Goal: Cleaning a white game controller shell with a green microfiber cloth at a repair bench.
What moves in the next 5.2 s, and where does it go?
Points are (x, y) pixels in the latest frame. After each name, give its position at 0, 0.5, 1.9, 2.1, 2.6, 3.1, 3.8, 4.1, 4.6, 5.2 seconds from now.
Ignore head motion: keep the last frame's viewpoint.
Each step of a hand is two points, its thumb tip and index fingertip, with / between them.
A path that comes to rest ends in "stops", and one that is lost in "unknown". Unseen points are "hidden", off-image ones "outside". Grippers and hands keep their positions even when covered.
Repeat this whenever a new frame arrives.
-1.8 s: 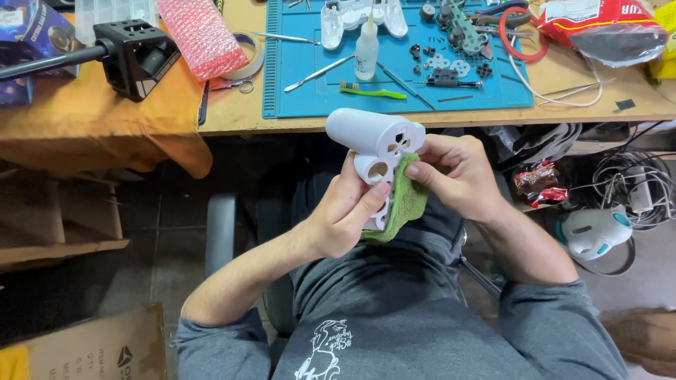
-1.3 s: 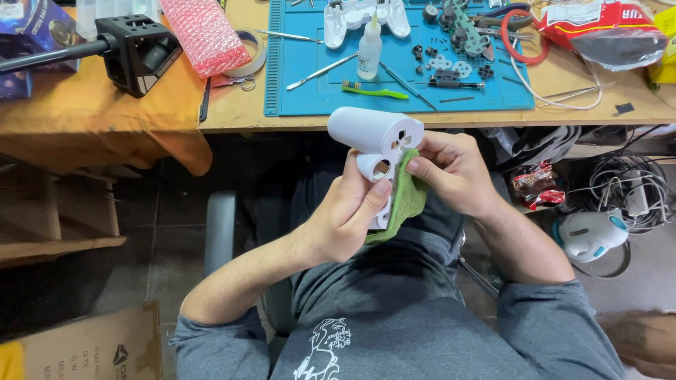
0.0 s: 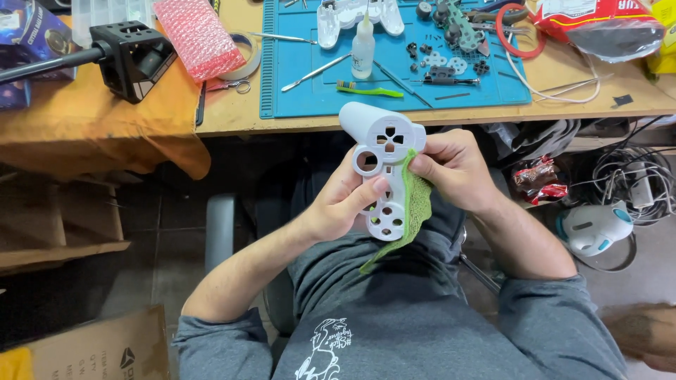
white game controller front shell: (386, 171) (388, 174) (383, 176) (379, 170) (377, 167) (380, 172) (376, 158) (375, 151) (375, 145) (387, 144)
green microfiber cloth: (415, 206) (416, 220) (422, 223) (413, 219) (417, 215) (442, 187) (401, 201) (404, 194) (393, 194) (393, 219)
left hand: (378, 182)/(388, 144) (373, 182)/(388, 146) (367, 172)/(382, 150) (373, 183)/(374, 144) (362, 168)/(377, 137) (349, 148)/(396, 149) (379, 184)/(372, 154) (373, 192)/(368, 154) (362, 168)/(363, 144) (358, 152)/(382, 125)
right hand: (405, 159)/(397, 164) (395, 199)/(393, 176) (404, 196)/(412, 180) (397, 198)/(401, 167) (398, 175)/(404, 183) (427, 153)/(438, 138) (383, 163)/(401, 125) (393, 149)/(399, 137) (377, 150)/(390, 146) (374, 164)/(378, 175)

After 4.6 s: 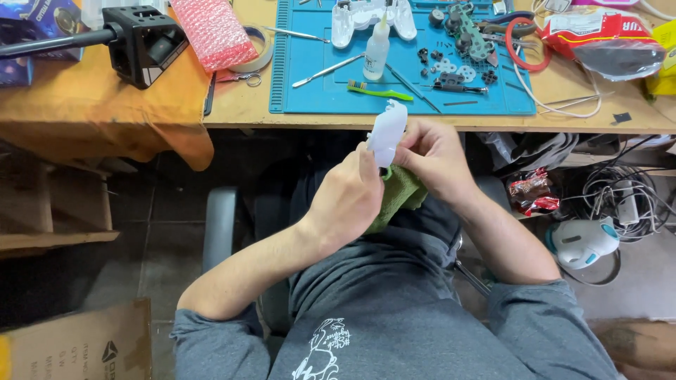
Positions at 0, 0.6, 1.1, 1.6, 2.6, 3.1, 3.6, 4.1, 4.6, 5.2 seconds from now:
white game controller front shell: (386, 146) (400, 145) (384, 148) (400, 142) (393, 183) (382, 133) (386, 164) (382, 143) (409, 159) (384, 134)
green microfiber cloth: (399, 195) (398, 220) (406, 183) (392, 204) (393, 244) (405, 193) (425, 189) (410, 214) (391, 224) (390, 216)
left hand: (371, 168)/(374, 144) (370, 151)/(398, 125) (356, 188)/(367, 169) (360, 149)/(399, 120) (391, 178)/(390, 168) (371, 173)/(371, 143) (383, 191)/(392, 143) (381, 196)/(383, 156) (384, 163)/(420, 140) (357, 186)/(373, 154)
right hand: (386, 151)/(399, 148) (382, 165)/(385, 176) (408, 156)/(402, 158) (380, 169)/(371, 156) (380, 164)/(379, 151) (400, 143)/(421, 148) (430, 172)/(437, 159) (390, 186)/(422, 188) (379, 175)/(409, 186) (390, 168)/(395, 172)

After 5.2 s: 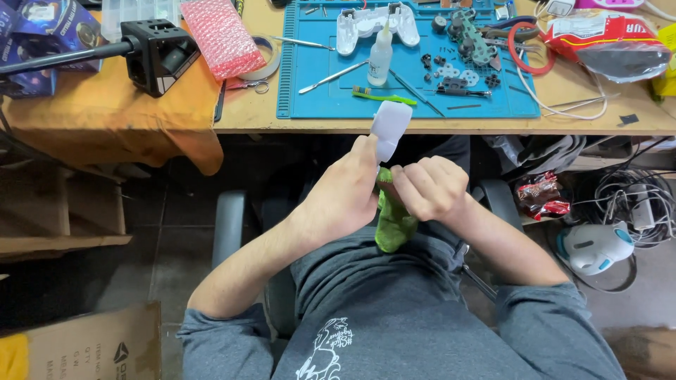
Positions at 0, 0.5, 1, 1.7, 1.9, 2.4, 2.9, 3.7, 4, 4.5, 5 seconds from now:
white game controller front shell: (387, 137) (414, 203) (393, 243) (356, 164) (365, 138) (399, 178) (398, 171) (408, 165) (413, 163) (412, 181) (380, 169)
green microfiber cloth: (393, 218) (373, 236) (416, 241) (402, 177) (412, 211) (442, 214) (447, 200) (421, 206) (420, 212) (439, 207) (418, 208)
left hand: (361, 189)/(377, 158) (396, 187)/(421, 189) (402, 211)/(413, 278) (385, 175)/(361, 147) (397, 190)/(375, 133) (402, 212)/(409, 168) (410, 200)/(406, 169) (396, 190)/(393, 189) (397, 190)/(396, 189) (375, 195)/(400, 169) (375, 185)/(313, 88)
right hand: (393, 171)/(398, 175) (387, 181)/(400, 190) (384, 222)/(378, 238) (396, 197)/(409, 189) (431, 186)/(423, 187) (419, 212)/(429, 198) (434, 168)/(447, 169) (406, 175)/(413, 108) (397, 192)/(401, 143) (413, 187)/(423, 166) (459, 165)/(435, 152)

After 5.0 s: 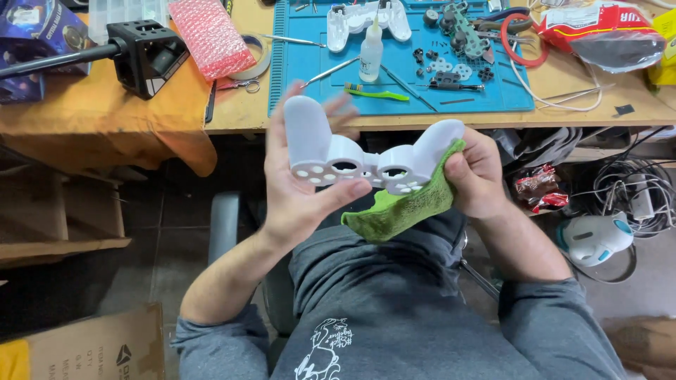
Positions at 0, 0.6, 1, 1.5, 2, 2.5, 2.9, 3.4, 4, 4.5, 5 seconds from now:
white game controller front shell: (371, 167) (368, 178) (367, 181) (365, 180) (362, 173) (367, 176) (379, 190) (376, 185) (379, 184) (397, 187) (394, 188)
green microfiber cloth: (412, 205) (420, 207) (428, 207) (426, 203) (415, 201) (421, 191) (420, 196) (423, 205) (415, 199) (430, 177) (427, 187)
left hand: (364, 184)/(300, 86) (375, 199)/(372, 174) (372, 199)/(364, 185) (365, 195)/(365, 177) (361, 189)/(361, 166) (374, 193)/(373, 173) (384, 198)/(389, 185) (375, 199)/(379, 182) (380, 199)/(376, 182) (397, 209)/(415, 203) (397, 208)/(409, 206)
right hand: (451, 160)/(428, 148) (417, 172)/(423, 160) (420, 185)/(424, 163) (420, 171)/(418, 164) (431, 158)/(421, 159) (450, 137)/(427, 161) (436, 143)/(428, 162) (423, 175)/(430, 166) (426, 158)/(421, 149) (419, 148)/(428, 146) (416, 153)/(427, 152)

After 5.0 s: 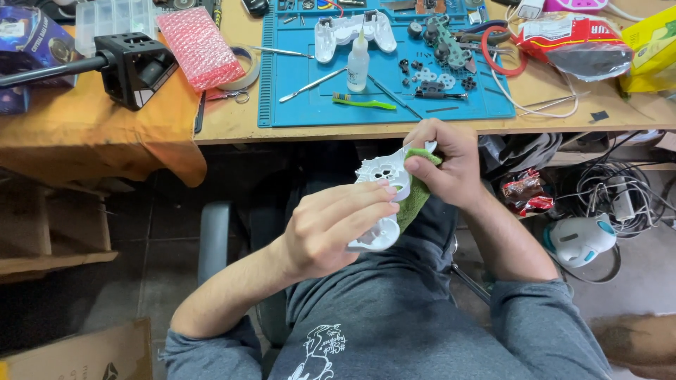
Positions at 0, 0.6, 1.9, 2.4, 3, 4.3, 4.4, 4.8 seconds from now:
white game controller front shell: (382, 194) (369, 195) (347, 168) (349, 168) (349, 168) (344, 171) (345, 170) (358, 184)
green microfiber cloth: (415, 193) (406, 204) (403, 204) (403, 216) (410, 212) (417, 193) (408, 203) (404, 198)
left hand: (384, 214)/(396, 212) (373, 205)/(372, 193) (337, 164)/(329, 136) (337, 162)/(329, 134) (334, 162)/(330, 136) (336, 168)/(333, 140) (339, 169)/(337, 142) (368, 199)/(366, 179)
right hand: (403, 160)/(414, 158) (402, 162)/(408, 161) (412, 168)/(425, 157) (409, 197)/(409, 123) (418, 182)/(401, 130) (414, 158)/(393, 132) (406, 182)/(395, 133) (419, 147)/(407, 140)

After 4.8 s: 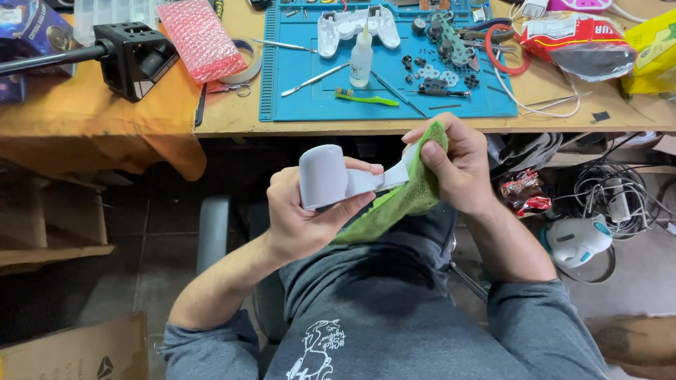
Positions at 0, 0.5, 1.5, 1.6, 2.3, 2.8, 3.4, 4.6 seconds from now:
white game controller front shell: (361, 179) (360, 171) (361, 186) (353, 181) (353, 195) (355, 195) (348, 193) (372, 188)
green microfiber cloth: (407, 194) (438, 187) (403, 200) (403, 196) (401, 198) (397, 195) (412, 203) (406, 202)
left hand: (372, 195)/(371, 174) (372, 185)/(367, 159) (378, 193)/(371, 170) (373, 173)/(375, 158) (368, 161)/(372, 156) (369, 162)/(374, 161) (358, 156)/(369, 155) (384, 199)/(382, 178)
right hand: (423, 143)/(411, 136) (437, 145)/(438, 134) (392, 170)/(395, 138) (392, 165)/(393, 134) (383, 183)/(391, 142) (381, 180)/(394, 151) (400, 173)/(386, 149) (391, 188)/(410, 179)

